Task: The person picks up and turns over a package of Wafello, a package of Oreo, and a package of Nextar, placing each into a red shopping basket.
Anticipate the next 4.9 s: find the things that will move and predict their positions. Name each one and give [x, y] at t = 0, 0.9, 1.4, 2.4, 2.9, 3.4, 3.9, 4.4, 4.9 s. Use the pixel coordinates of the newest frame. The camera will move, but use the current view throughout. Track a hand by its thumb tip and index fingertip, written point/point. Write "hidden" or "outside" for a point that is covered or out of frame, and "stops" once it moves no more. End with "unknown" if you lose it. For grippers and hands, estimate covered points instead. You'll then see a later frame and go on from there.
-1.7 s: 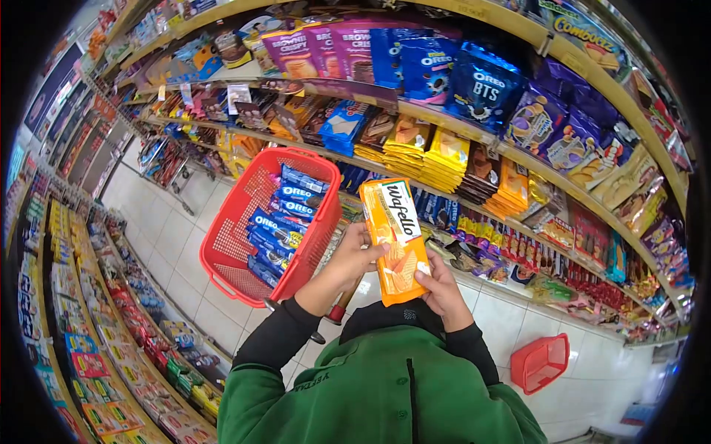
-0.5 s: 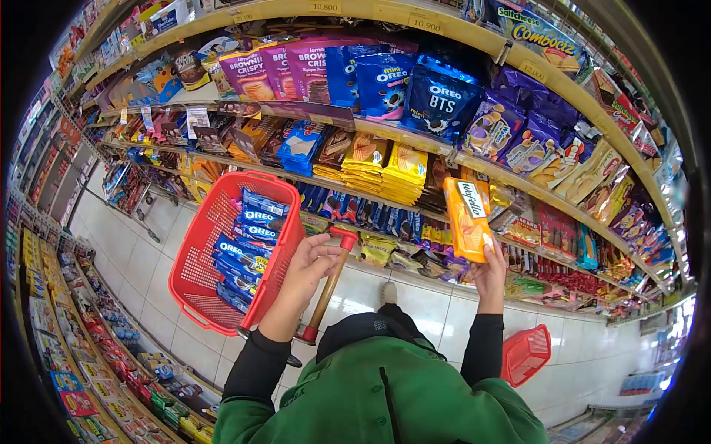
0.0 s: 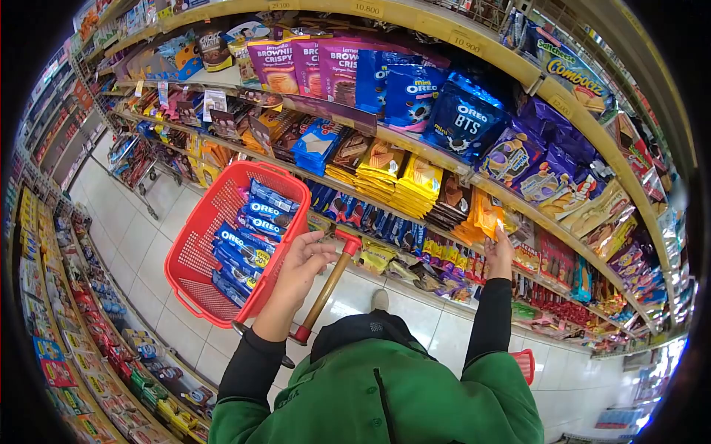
blue Oreo roll with pale end: [273, 196] [273, 196] [273, 196] [273, 196] [259, 201] [258, 197] [261, 204] [291, 244] [284, 247]
left hand: [327, 256]/[321, 235] [328, 260]/[320, 236] [249, 238]/[233, 225] [207, 271]/[195, 276] [198, 277]/[184, 282] [199, 269]/[186, 271] [207, 251]/[194, 242] [249, 224]/[248, 208] [245, 226]/[242, 215]
right hand: [498, 227]/[499, 226] [459, 267]/[457, 268] [438, 304]/[439, 296] [267, 205]/[265, 196] [260, 211]/[258, 196] [257, 216]/[259, 201] [278, 188]/[268, 194] [328, 217]/[301, 227] [319, 239]/[318, 228]

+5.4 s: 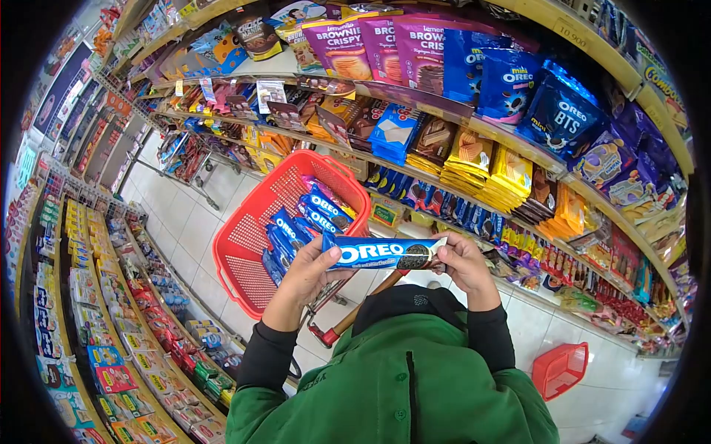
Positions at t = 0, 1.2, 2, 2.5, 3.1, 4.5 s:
blue Oreo roll with pale end: [384, 253] [423, 256] [467, 223] [453, 215] hidden hidden
blue Oreo roll: [327, 209] [327, 209] [327, 209] [327, 209] [327, 209] [307, 206]
left hand: [336, 246]/[345, 239] [325, 250]/[321, 237] [283, 227]/[281, 220] [288, 227]/[288, 219] [253, 220]/[224, 214] [263, 227]/[237, 212]
right hand: [440, 248]/[432, 241] [464, 270]/[456, 266] [462, 210]/[462, 211] [450, 217]/[454, 207] [408, 200]/[410, 195] [308, 213]/[320, 210]

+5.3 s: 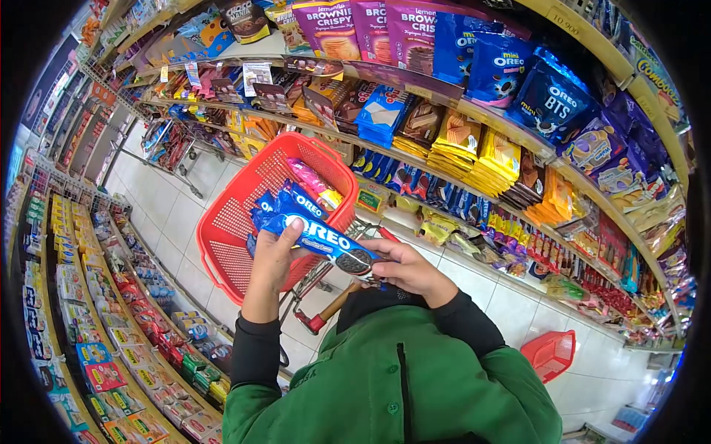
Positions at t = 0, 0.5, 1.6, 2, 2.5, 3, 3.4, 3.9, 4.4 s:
blue Oreo roll: [320, 239] [336, 250] [475, 215] [463, 215] hidden hidden hidden hidden hidden
blue Oreo roll: [308, 205] [308, 205] [308, 205] [308, 205] [308, 205] [308, 205] [305, 202] [308, 211] [280, 207]
left hand: [296, 220]/[300, 217] [309, 241]/[310, 225] [190, 245]/[193, 235] [195, 245]/[199, 236] [198, 240]/[201, 232] [230, 241]/[235, 234] [254, 254]/[253, 247] [269, 258]/[265, 252] [264, 254]/[251, 245]
right hand: [375, 265]/[357, 243] [401, 267]/[385, 261] [484, 213]/[482, 218] [463, 220]/[468, 218] [467, 229]/[465, 229] [336, 169]/[331, 161] [310, 212]/[313, 208] [318, 223]/[323, 216] [288, 211]/[294, 213]

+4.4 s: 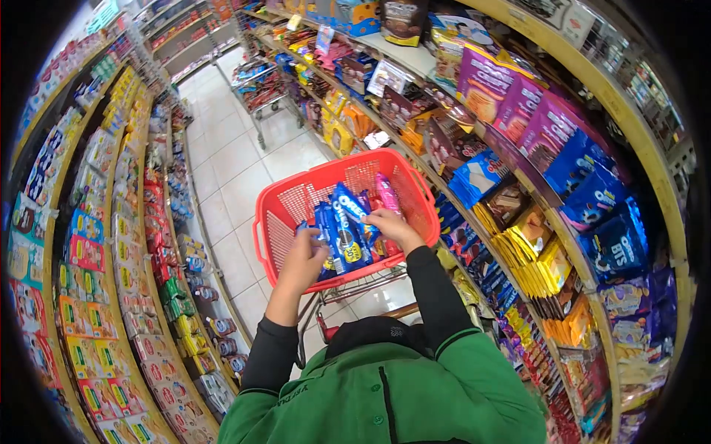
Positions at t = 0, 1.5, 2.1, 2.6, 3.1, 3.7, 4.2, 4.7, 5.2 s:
blue Oreo roll: [355, 211] [393, 295] [494, 328] [511, 313] [500, 307] hidden hidden hidden hidden
left hand: [327, 248]/[317, 233] [367, 281]/[362, 246] [353, 258]/[349, 237] [326, 243]/[323, 231] [324, 241]/[321, 230] [324, 244]/[324, 232] [335, 258]/[332, 246] [328, 263]/[317, 257] [333, 266]/[321, 259]
right hand: [364, 220]/[365, 224] [435, 318]/[422, 306] [493, 350]/[492, 349] [513, 317]/[513, 320] [507, 307]/[509, 308] [503, 308]/[501, 308] [456, 239]/[458, 231] [349, 254]/[357, 239] [347, 253]/[358, 226]

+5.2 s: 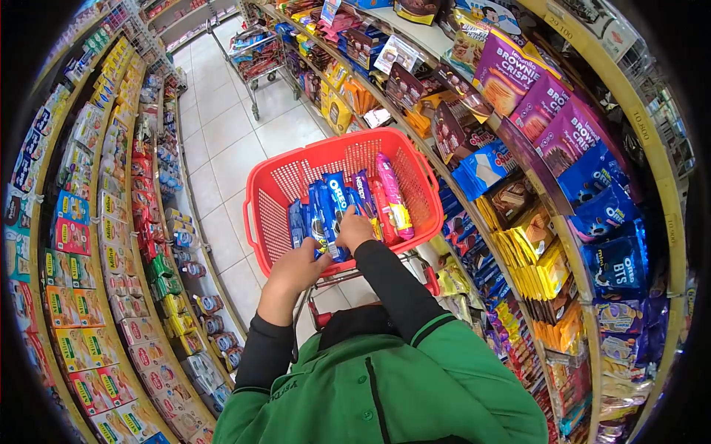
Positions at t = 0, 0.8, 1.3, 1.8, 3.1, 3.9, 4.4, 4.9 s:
long blue Oreo roll with yellow Extra 30% label: [339, 208] [427, 209] [412, 287] [401, 295] [387, 283] [462, 289] [444, 219] [430, 198]
left hand: [327, 257]/[314, 248] [330, 238]/[317, 217] [348, 264]/[357, 245] [358, 280]/[359, 253] [332, 250]/[339, 255] [316, 249]/[313, 244] [308, 239]/[302, 236] [300, 229]/[297, 230]
right hand: [341, 239]/[353, 211] [454, 262]/[443, 236] [453, 339]/[451, 297] [444, 346]/[445, 302] [454, 290]/[439, 289] [490, 323]/[482, 316] [444, 222]/[442, 222] [427, 199]/[436, 190]

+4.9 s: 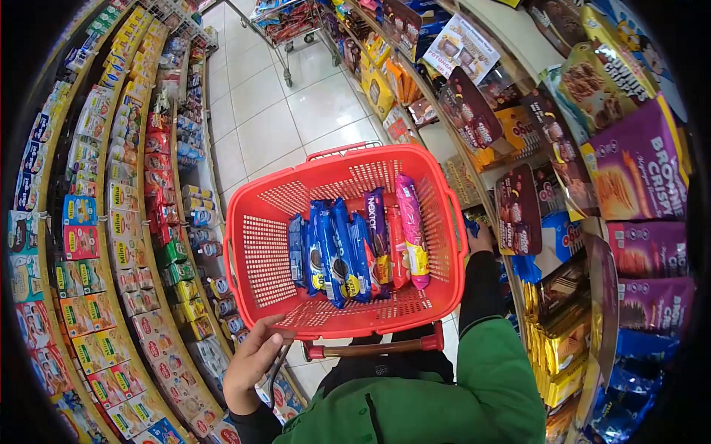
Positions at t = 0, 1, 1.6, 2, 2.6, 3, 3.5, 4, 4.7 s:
long blue Oreo roll with yellow Extra 30% label: [318, 249] [318, 249] [318, 249] [318, 249] [313, 256] [335, 332] [353, 346] [351, 356] [350, 349]
left hand: [280, 334]/[282, 318] [292, 349]/[285, 328] [279, 376]/[272, 348] [289, 373]/[283, 347] [268, 341]/[254, 313] [248, 355]/[237, 309] [283, 356]/[297, 326] [278, 333]/[305, 327] [281, 325]/[308, 322]
right hand: [468, 229]/[481, 220] [457, 295]/[464, 286] [309, 294]/[322, 284] [306, 293]/[321, 278] [301, 268]/[310, 274] [370, 388]/[307, 397] [395, 406]/[354, 404] [382, 414]/[338, 414] [376, 405]/[351, 387]

